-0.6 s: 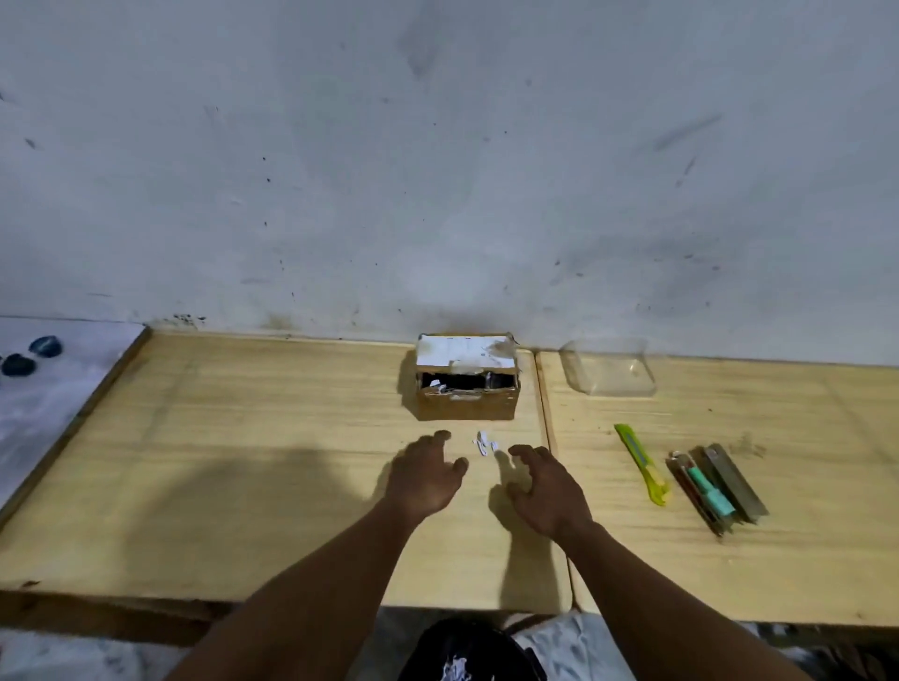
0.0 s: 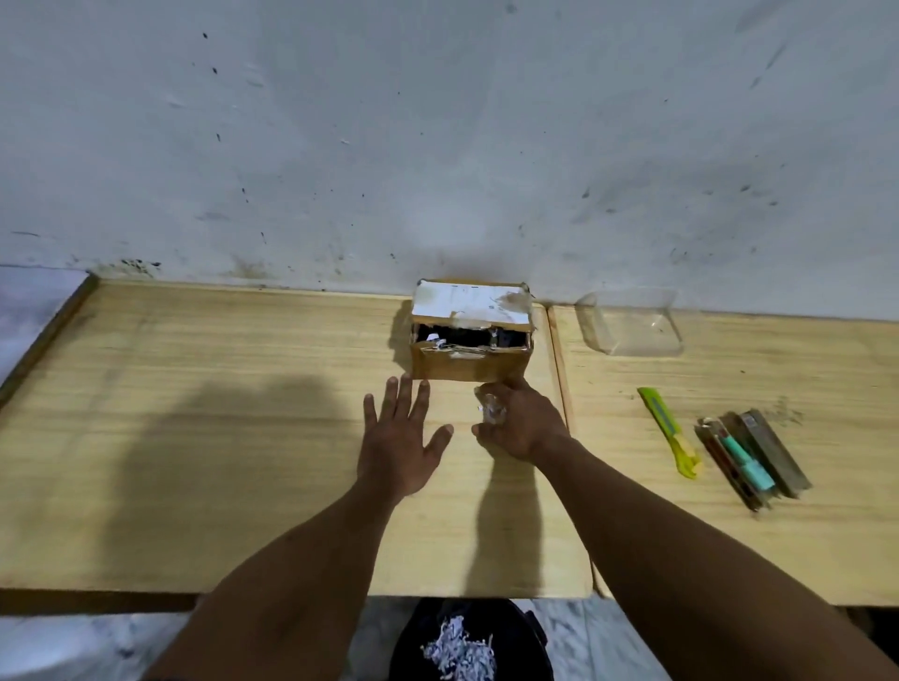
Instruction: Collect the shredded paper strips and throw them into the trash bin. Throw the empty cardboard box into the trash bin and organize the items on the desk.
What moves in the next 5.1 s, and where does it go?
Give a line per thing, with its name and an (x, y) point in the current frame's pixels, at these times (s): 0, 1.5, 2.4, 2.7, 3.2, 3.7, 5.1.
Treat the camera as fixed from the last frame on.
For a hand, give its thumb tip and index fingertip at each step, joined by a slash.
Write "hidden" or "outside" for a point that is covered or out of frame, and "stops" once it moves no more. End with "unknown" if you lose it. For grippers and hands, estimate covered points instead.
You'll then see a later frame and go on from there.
white shredded paper strips: (492, 409) outside hidden hidden hidden hidden hidden
brown cardboard box with white label: (471, 330) (471, 330) (471, 330) (471, 329) (472, 328) (499, 366) outside
left hand: (447, 426)/(422, 385) (470, 518)/(452, 463) (398, 310)/(407, 334) (431, 267)/(427, 297) (439, 289)/(437, 294) (458, 322)/(458, 325) outside/(450, 660)
right hand: (472, 430)/(480, 394) outside (537, 310)/(553, 302) (500, 306)/(535, 292) (487, 300)/(509, 301) (523, 344)/(553, 339) outside

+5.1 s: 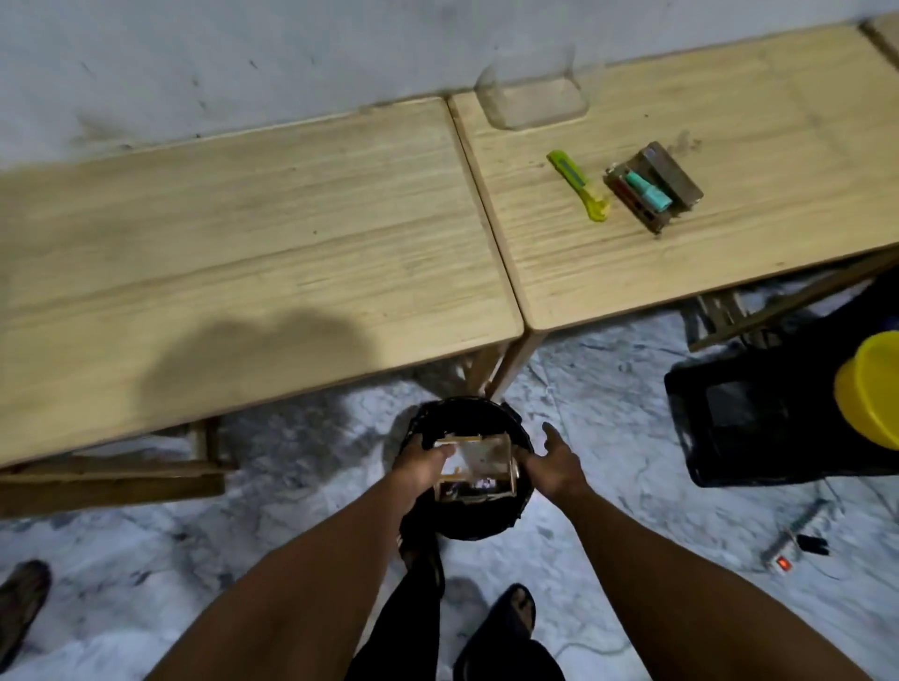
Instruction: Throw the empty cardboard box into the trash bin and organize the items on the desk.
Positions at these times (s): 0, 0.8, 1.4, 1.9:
brown cardboard box with white label: (475, 468) (486, 431) (486, 431) hidden
bundle of metal pieces and teal tube: (653, 187) (653, 187) (647, 167) (613, 59)
left hand: (458, 440)/(431, 431) (535, 190)/(526, 202) (464, 180)/(435, 155) (473, 102)/(446, 89)
right hand: (514, 443)/(546, 423) (614, 199)/(628, 157) (615, 192)/(657, 158) (601, 92)/(614, 47)

